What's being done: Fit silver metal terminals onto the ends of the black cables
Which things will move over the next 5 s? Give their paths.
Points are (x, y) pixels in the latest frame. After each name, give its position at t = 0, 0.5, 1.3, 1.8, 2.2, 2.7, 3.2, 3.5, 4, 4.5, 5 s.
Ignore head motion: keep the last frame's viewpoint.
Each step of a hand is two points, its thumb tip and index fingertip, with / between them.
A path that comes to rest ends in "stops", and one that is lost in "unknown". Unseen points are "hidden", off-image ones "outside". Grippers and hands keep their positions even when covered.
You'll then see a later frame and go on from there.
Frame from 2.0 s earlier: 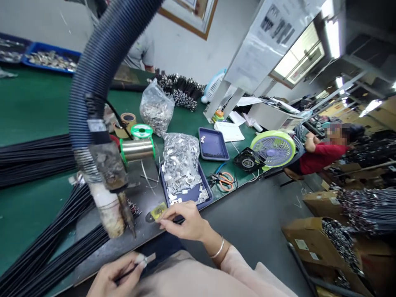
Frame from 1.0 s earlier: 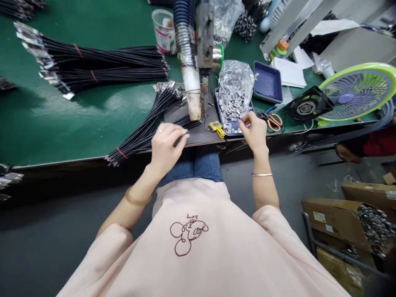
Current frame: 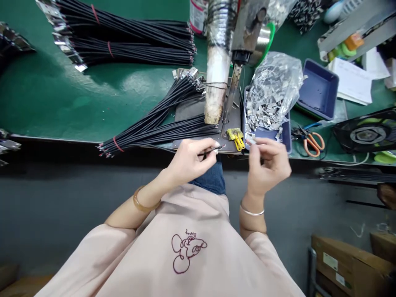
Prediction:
silver metal terminal: (250, 140) (222, 147) (222, 143) (226, 146) (233, 144) (221, 146) (225, 149) (223, 143) (225, 135) (222, 137) (221, 138)
thin metal pick: hidden (234, 114) (233, 120) (233, 124) (232, 123) (232, 122) (235, 122) (237, 124) hidden hidden hidden
left hand: (215, 152)/(219, 154) (221, 152)/(220, 155) (217, 150)/(217, 155) (217, 153)/(218, 154) (220, 151)/(220, 156) (219, 150)/(218, 154) (220, 148)/(219, 152) (219, 146)/(220, 150) (220, 140)/(220, 144) (219, 141)/(220, 144) (217, 142)/(219, 144)
right hand: (254, 145)/(254, 148) (224, 150)/(223, 151) (224, 152)/(222, 150) (237, 150)/(234, 152) (238, 149)/(237, 151) (226, 153)/(225, 153) (235, 151)/(235, 150) (227, 154)/(228, 154) stops

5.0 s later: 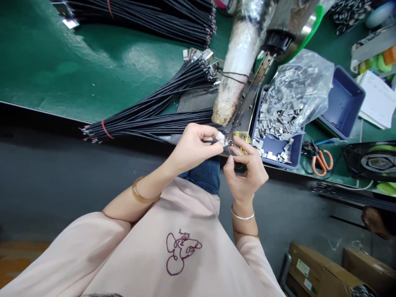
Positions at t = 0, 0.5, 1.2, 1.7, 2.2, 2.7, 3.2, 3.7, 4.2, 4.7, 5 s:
silver metal terminal: (227, 142) (230, 147) (229, 142) (232, 153) (228, 154) (227, 154) (231, 149) (229, 141) (230, 142) (230, 143) (231, 152)
left hand: (221, 146)/(223, 149) (222, 148)/(221, 154) (221, 144)/(220, 148) (221, 155)/(224, 157) (219, 158)/(218, 163) (220, 157)/(218, 161) (225, 152)/(223, 157) (225, 146)/(221, 150) (225, 147)/(220, 152) (225, 148)/(221, 153) (222, 156)/(220, 163)
right hand: (229, 157)/(229, 160) (234, 152)/(234, 152) (230, 151)/(229, 152) (237, 154)/(240, 154) (228, 160)/(227, 157) (228, 159)/(227, 154) (236, 156)/(237, 155) (230, 149)/(230, 149) (230, 152)/(230, 153) (231, 152)/(231, 155) (252, 152)/(252, 152)

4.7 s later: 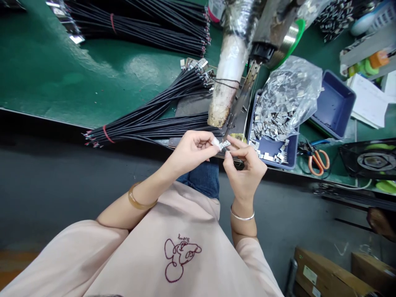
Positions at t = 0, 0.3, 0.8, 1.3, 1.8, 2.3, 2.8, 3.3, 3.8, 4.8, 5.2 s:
black cable: hidden hidden hidden (156, 145) (150, 150) (155, 149) stops
silver metal terminal: (226, 144) (227, 153) hidden hidden hidden hidden hidden hidden hidden hidden hidden
silver metal terminal: hidden hidden hidden hidden (258, 161) (231, 154) (228, 153) (232, 147) (222, 150) (229, 150) (225, 150)
left hand: (221, 149)/(217, 154) (219, 158)/(216, 164) (208, 143)/(210, 145) (214, 167)/(216, 169) (216, 157)/(214, 157) (221, 160)/(218, 164) (221, 157)/(217, 161) (222, 156)/(218, 156) (218, 159)/(219, 163) (220, 160)/(217, 163) (221, 153)/(217, 157)
right hand: (227, 153)/(227, 156) (246, 153)/(247, 152) (265, 139)/(267, 142) (266, 147)/(267, 149) (264, 150)/(269, 159) (235, 157)/(236, 159) (233, 160)/(233, 160) (233, 156)/(231, 155) (224, 159)/(221, 159) (237, 157)/(235, 159) (231, 160)/(231, 158)

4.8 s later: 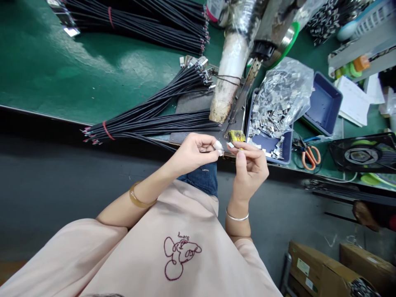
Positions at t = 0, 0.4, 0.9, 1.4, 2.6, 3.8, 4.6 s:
left hand: (222, 155)/(219, 157) (223, 148)/(219, 152) (224, 145)/(220, 150) (222, 143)/(220, 147) (219, 143)/(217, 147) (220, 142)/(219, 147) (219, 144)/(219, 148)
right hand: (238, 152)/(237, 154) (232, 154)/(232, 152) (226, 153)/(225, 155) (228, 150)/(227, 148) (226, 149)/(226, 150) (226, 146)/(226, 145) (226, 146)/(225, 146)

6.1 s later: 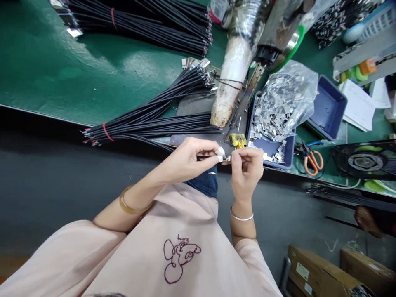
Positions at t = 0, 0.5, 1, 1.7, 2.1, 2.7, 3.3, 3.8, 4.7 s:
black cable: (156, 144) (153, 146) (156, 143) (158, 141) (159, 143) (158, 145) (158, 132) hidden hidden
silver metal terminal: (228, 158) (224, 155) (228, 147) (226, 142) (227, 143) (226, 170) hidden hidden hidden
silver metal terminal: hidden hidden hidden hidden hidden hidden hidden (243, 161) (225, 152)
thin metal pick: (238, 130) hidden hidden hidden hidden (285, 157) hidden hidden hidden
left hand: (221, 159)/(219, 164) (218, 161)/(219, 165) (221, 150)/(217, 156) (221, 145)/(217, 150) (223, 145)/(218, 150) (215, 170)/(217, 175) (213, 135)/(216, 138) (220, 156)/(217, 161) (220, 158)/(219, 162)
right hand: (232, 155)/(233, 155) (226, 158)/(226, 159) (233, 157)/(235, 155) (226, 156)/(224, 160) (228, 155)/(228, 157) (251, 167)/(256, 167) (257, 138)/(260, 142) (249, 157)/(254, 164) (229, 160)/(225, 158)

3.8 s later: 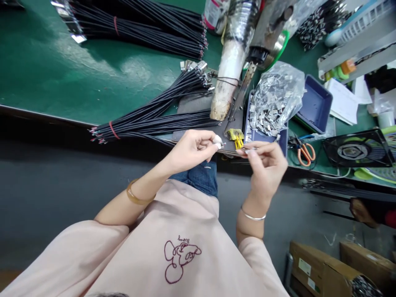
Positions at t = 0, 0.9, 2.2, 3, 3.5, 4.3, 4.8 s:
silver metal terminal: (242, 152) (225, 145) (226, 138) (227, 133) (226, 136) (226, 136) (226, 139)
left hand: (221, 148)/(218, 153) (221, 151)/(219, 155) (221, 141)/(220, 147) (222, 137)/(221, 141) (220, 140)/(219, 144) (220, 141)/(218, 145) (221, 143)/(218, 150)
right hand: (247, 148)/(252, 154) (229, 152)/(225, 151) (227, 150)/(227, 149) (227, 144)/(227, 145) stops

